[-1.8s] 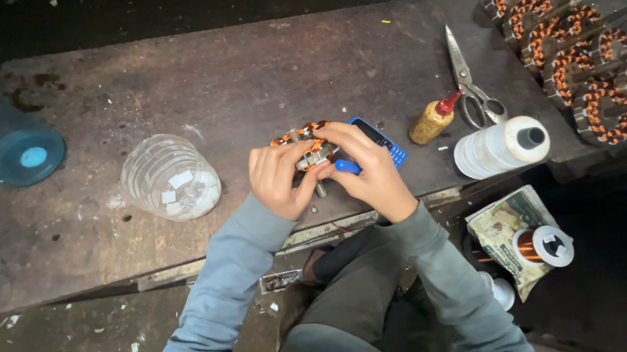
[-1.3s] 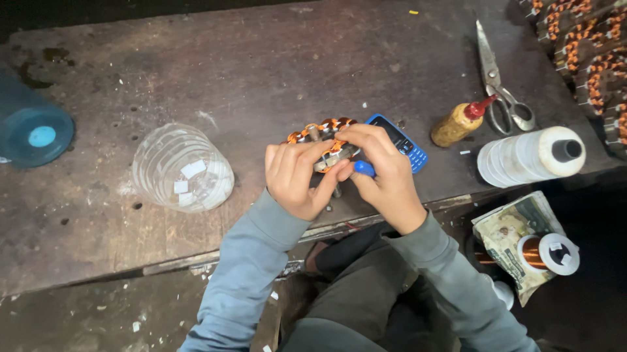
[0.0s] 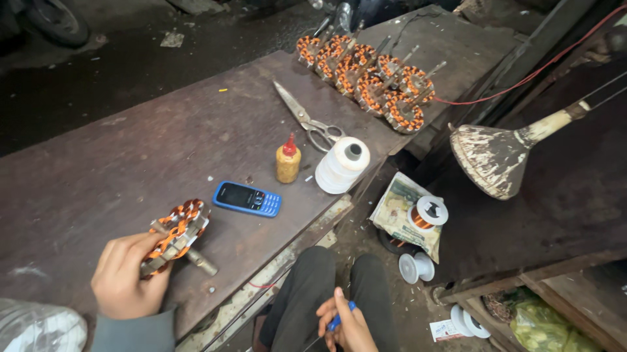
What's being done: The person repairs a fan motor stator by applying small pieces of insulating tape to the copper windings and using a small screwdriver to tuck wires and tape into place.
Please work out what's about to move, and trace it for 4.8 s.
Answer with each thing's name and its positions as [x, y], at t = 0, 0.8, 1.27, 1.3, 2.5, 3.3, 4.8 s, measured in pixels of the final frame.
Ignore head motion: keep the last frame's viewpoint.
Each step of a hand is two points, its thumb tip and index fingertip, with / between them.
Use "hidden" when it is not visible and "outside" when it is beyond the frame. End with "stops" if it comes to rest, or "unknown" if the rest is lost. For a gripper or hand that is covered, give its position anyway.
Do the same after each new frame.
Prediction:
copper-wound fan motor stator: [176, 238] [151, 245] [187, 238] [188, 237] [171, 248] [175, 243] [181, 247]
small blue-handled screwdriver: [336, 321] [338, 330] [341, 330] [341, 329] [241, 270] [274, 236] [222, 250]
left hand: [171, 252]/[159, 235] [160, 252]/[132, 245] [185, 252]/[177, 229] [186, 253]/[179, 228] [196, 260]/[176, 238] [200, 253]/[174, 237] [41, 328]/[43, 317]
right hand: [341, 291]/[323, 312] [339, 304]/[323, 323] [340, 307]/[324, 322] [340, 306]/[324, 321] [228, 272]/[223, 266] [261, 232]/[266, 225] [236, 254]/[238, 242]

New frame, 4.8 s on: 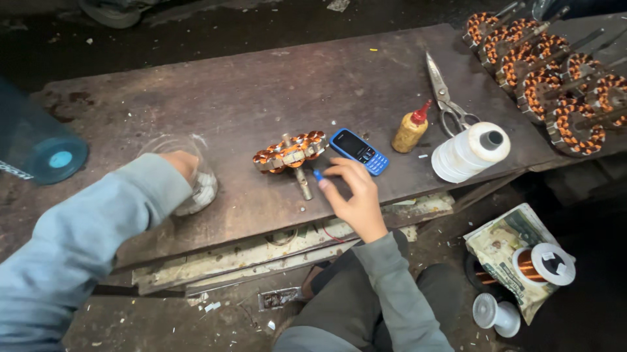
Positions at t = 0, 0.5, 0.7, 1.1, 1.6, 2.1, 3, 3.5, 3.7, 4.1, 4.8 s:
copper-wound fan motor stator: [290, 154] [290, 154] [290, 154] [290, 154] [290, 154] [290, 154] [290, 154] [290, 154] [290, 154] [297, 147] [302, 145]
blue keypad mobile phone: [359, 152] [361, 152] [363, 150] [358, 153] [381, 205] [420, 228] [406, 202] stops
small white insulation piece: hidden hidden hidden hidden hidden hidden [293, 254] [325, 237] [320, 232] [321, 155] [313, 154]
left hand: [188, 177]/[191, 172] [194, 174]/[195, 170] [193, 177]/[196, 172] [191, 177]/[195, 171] [181, 183]/[187, 177] [174, 184]/[182, 177] [287, 261]/[291, 246] [316, 239]/[324, 229] [312, 230]/[322, 220] [292, 161]/[281, 138] [303, 158]/[300, 137]
right hand: [327, 183]/[332, 173] [381, 162]/[381, 145] [381, 163]/[384, 148] [348, 165]/[372, 136] [370, 220]/[400, 216] [410, 234]/[429, 240] [379, 238]/[385, 234] [332, 238]/[333, 229] [327, 228]/[324, 220] [329, 160]/[329, 153] [321, 158]/[320, 158]

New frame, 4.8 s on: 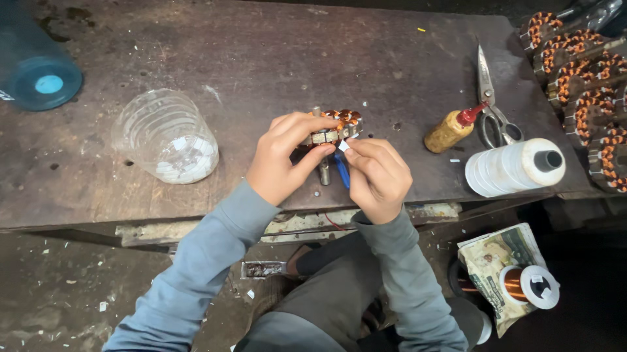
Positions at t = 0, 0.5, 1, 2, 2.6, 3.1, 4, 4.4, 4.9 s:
copper-wound fan motor stator: [328, 131] [327, 131] [322, 131] [321, 136] [320, 139] [323, 138] [310, 128] [305, 113] [302, 106]
small white insulation piece: [344, 146] [338, 145] [335, 144] [337, 146] [338, 149] [336, 149] [330, 148] [331, 144] hidden
left hand: [331, 148]/[333, 123] [328, 148]/[330, 124] [329, 149]/[329, 122] [319, 154]/[330, 127] [320, 157]/[331, 129] [320, 155]/[329, 129] [335, 156]/[322, 123] [334, 151]/[321, 119] [334, 145]/[318, 120]
right hand: [350, 151]/[352, 152] [342, 162]/[336, 148] [340, 168]/[332, 151] [351, 166]/[338, 151] [344, 165]/[333, 153] [346, 168]/[335, 152] [331, 157]/[347, 112] [328, 159]/[343, 123] [328, 151]/[339, 120]

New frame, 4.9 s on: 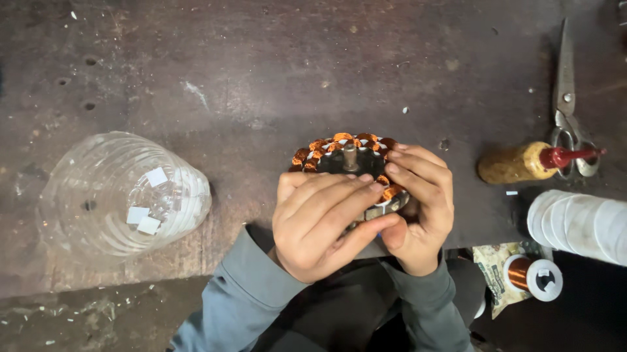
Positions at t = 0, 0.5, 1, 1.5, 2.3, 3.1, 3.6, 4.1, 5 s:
copper-wound fan motor stator: [353, 173] [400, 235] [371, 205] [405, 211] [398, 261] [398, 261] [381, 195] [400, 221] [392, 224]
small white insulation piece: hidden hidden hidden hidden hidden [395, 341] [410, 305] [405, 296] [415, 254]
left hand: [387, 218]/[372, 188] [377, 231]/[369, 193] [159, 181]/[147, 156] [163, 150]/[175, 135] [143, 228]/[118, 211] [365, 340]/[384, 318] [355, 205]/[369, 187] [368, 231]/[401, 220] [384, 247]/[395, 211]
right hand: [382, 238]/[393, 169] [384, 219]/[430, 147] [405, 166]/[404, 148] [435, 167]/[432, 151] [455, 194]/[455, 180] [383, 329]/[390, 315] [400, 296]/[409, 282] [400, 290]/[412, 283] [417, 246]/[421, 255]

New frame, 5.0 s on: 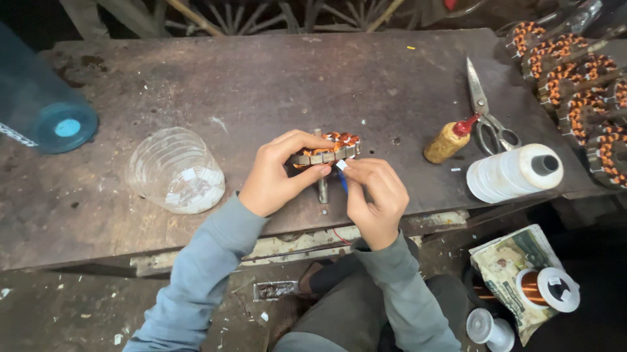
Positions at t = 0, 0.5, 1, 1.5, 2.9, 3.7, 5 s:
small blue-handled screwdriver: [343, 180] [343, 180] [371, 182] [385, 188] [365, 186] [372, 189] [410, 187]
small white insulation piece: [341, 164] [368, 167] stops
right hand: [351, 171]/[348, 169] [370, 167]/[381, 158] [368, 185]/[379, 186] [398, 191]/[422, 191] [362, 182]/[388, 181] [371, 188]/[395, 194] [422, 184]/[442, 188]

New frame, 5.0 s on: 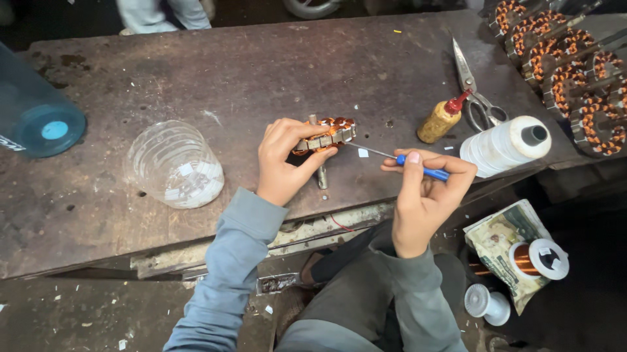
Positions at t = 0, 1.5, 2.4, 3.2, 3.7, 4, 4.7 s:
small blue-handled screwdriver: [404, 161] [386, 133] stops
small white insulation piece: [362, 153] [362, 153] [364, 148] [344, 145] [341, 148] [340, 147] [335, 146]
right hand: [414, 157]/[434, 160] [386, 152]/[383, 139] [365, 151]/[370, 146] [353, 150]/[354, 145] [351, 156]/[348, 151] [350, 156]/[347, 152] [343, 160]/[334, 149]

